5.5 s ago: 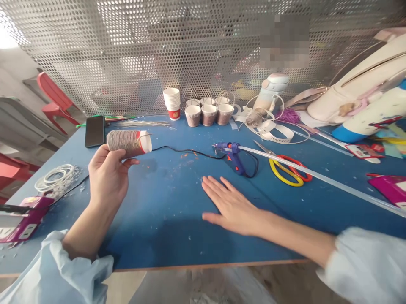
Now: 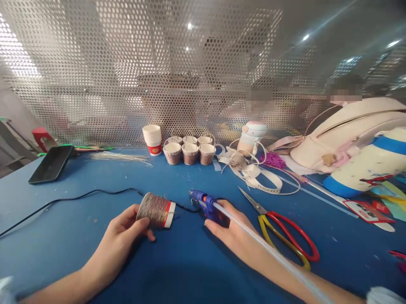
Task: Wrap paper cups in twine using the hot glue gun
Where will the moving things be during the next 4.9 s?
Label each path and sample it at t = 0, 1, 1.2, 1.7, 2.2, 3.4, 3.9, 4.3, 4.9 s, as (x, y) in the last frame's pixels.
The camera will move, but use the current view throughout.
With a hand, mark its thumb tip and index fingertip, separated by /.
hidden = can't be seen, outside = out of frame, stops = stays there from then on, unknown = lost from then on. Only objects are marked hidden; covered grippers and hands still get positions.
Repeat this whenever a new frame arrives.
twine-wrapped paper cup: (156, 211) (163, 211) (164, 212) (176, 225) (176, 227) (172, 212) (173, 213) stops
blue hot glue gun: (208, 206) (212, 242) (219, 229) (218, 214) hidden (227, 252) (222, 257) (221, 261) (225, 258)
left hand: (152, 215)/(155, 220) (160, 223)/(159, 221) (162, 224)/(161, 223) (173, 229)/(176, 222) (185, 241)/(188, 224) (172, 237)/(176, 218) (169, 239)/(178, 222) (168, 237)/(177, 220) (166, 236)/(177, 223)
right hand: (210, 220)/(210, 211) (204, 246)/(209, 248) (206, 234)/(209, 232) (205, 226)/(202, 224) unknown

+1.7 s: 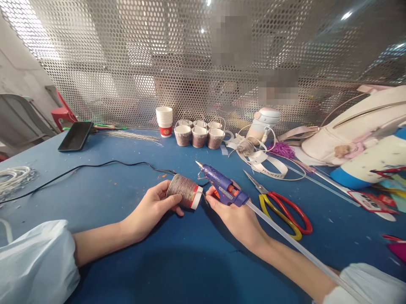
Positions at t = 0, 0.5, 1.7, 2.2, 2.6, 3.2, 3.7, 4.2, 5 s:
twine-wrapped paper cup: (185, 192) (186, 192) (181, 182) (183, 183) (183, 184) (184, 186) (183, 187) (183, 189) (184, 193)
blue hot glue gun: (223, 184) hidden (229, 211) (225, 215) (223, 218) (226, 217) (227, 220) (230, 216) (235, 212)
left hand: (183, 193)/(185, 190) (193, 202)/(196, 192) (181, 201)/(185, 187) (178, 203)/(186, 190) (177, 202)/(186, 190) (175, 201)/(185, 192) (174, 202)/(186, 193) (174, 203)/(186, 195) (174, 207)/(188, 198)

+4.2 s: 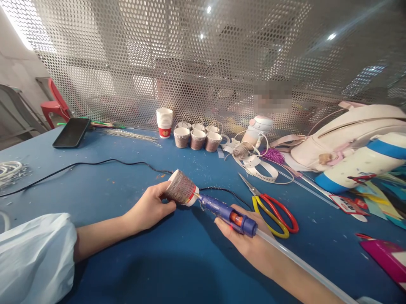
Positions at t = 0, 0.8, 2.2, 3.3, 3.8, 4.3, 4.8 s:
twine-wrapped paper cup: (182, 189) (182, 192) (183, 195) (184, 193) (176, 182) (175, 181) (178, 183)
blue hot glue gun: (227, 215) (232, 211) (237, 205) (229, 223) (229, 178) stops
left hand: (172, 203)/(185, 195) (172, 206)/(186, 198) (171, 208)/(187, 201) (175, 205)/(185, 197) (177, 197)/(177, 187) (177, 196)/(175, 187) (175, 191)/(182, 186)
right hand: (217, 220)/(220, 230) (223, 216)/(229, 227) (224, 212)/(240, 229) (218, 229)/(224, 238) (220, 178)/(220, 185) (226, 191)/(233, 187) (204, 210)/(210, 217)

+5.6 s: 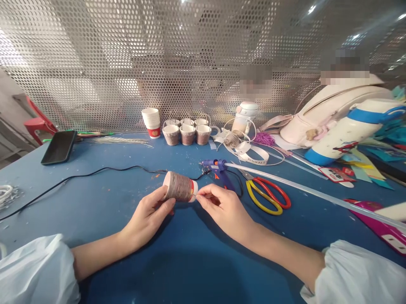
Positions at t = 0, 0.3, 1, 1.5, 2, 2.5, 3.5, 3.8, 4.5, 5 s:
twine-wrapped paper cup: (180, 187) (181, 193) (184, 199) (185, 200) (185, 201) (184, 201) (182, 202) stops
left hand: (174, 197)/(176, 203) (174, 196)/(175, 206) (178, 201)/(178, 211) (177, 204)/(178, 212) (176, 205)/(177, 214) (175, 208)/(177, 215) (169, 212)/(176, 220) (168, 211)/(181, 214) (179, 210)/(186, 210) (178, 211)/(181, 214)
right hand: (199, 196)/(197, 200) (199, 203)/(196, 203) (199, 200)/(197, 205) (201, 198)/(200, 204) (201, 197)/(201, 204) (200, 197)/(201, 203) (195, 202)/(198, 203) (197, 202)/(200, 203) (195, 209)/(196, 210) (196, 207)/(194, 210)

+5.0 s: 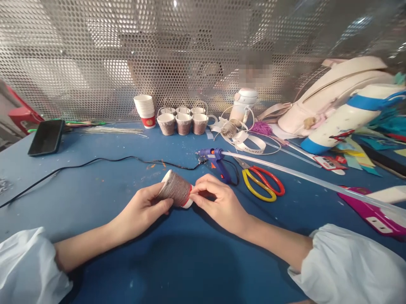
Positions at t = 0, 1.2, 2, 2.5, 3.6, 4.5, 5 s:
twine-wrapped paper cup: (176, 189) (176, 190) (175, 182) (164, 171) (166, 174) (163, 174) (163, 173)
blue hot glue gun: (214, 160) (214, 160) (214, 160) (214, 160) (212, 158) (207, 175) (205, 188)
left hand: (173, 201)/(177, 204) (172, 200)/(173, 203) (171, 192)/(171, 192) (162, 180)/(160, 183) (162, 182)/(161, 186) (167, 176)/(166, 176) (172, 182)/(169, 174)
right hand: (191, 196)/(189, 199) (193, 191)/(193, 198) (208, 188)/(202, 196) (195, 198)/(188, 196) (214, 172)/(216, 164) (205, 187)/(206, 186) (203, 196)/(204, 195)

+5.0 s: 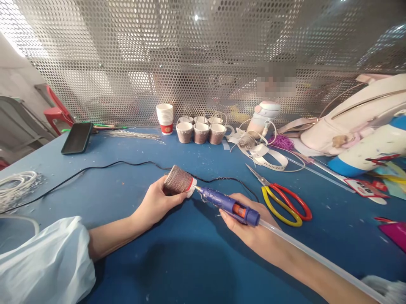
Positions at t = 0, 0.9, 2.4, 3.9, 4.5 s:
blue hot glue gun: (230, 206) (227, 207) (222, 212) (237, 203) (239, 197)
left hand: (189, 192)/(186, 183) (191, 192)/(187, 183) (191, 197)/(186, 187) (190, 201)/(189, 188) (190, 202)/(189, 189)
right hand: (222, 212)/(222, 210) (219, 210)/(223, 213) (218, 215)/(224, 220) (226, 204)/(227, 211) (228, 201)/(225, 204)

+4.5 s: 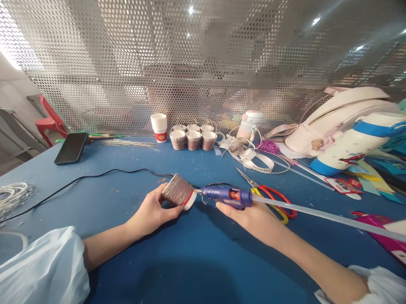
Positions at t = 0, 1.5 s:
twine-wrapped paper cup: (180, 192) (174, 185)
blue hot glue gun: (226, 197) (219, 185)
left hand: (184, 206)/(183, 194) (182, 196)/(177, 186)
right hand: (219, 203)/(217, 206) (216, 191)/(220, 189)

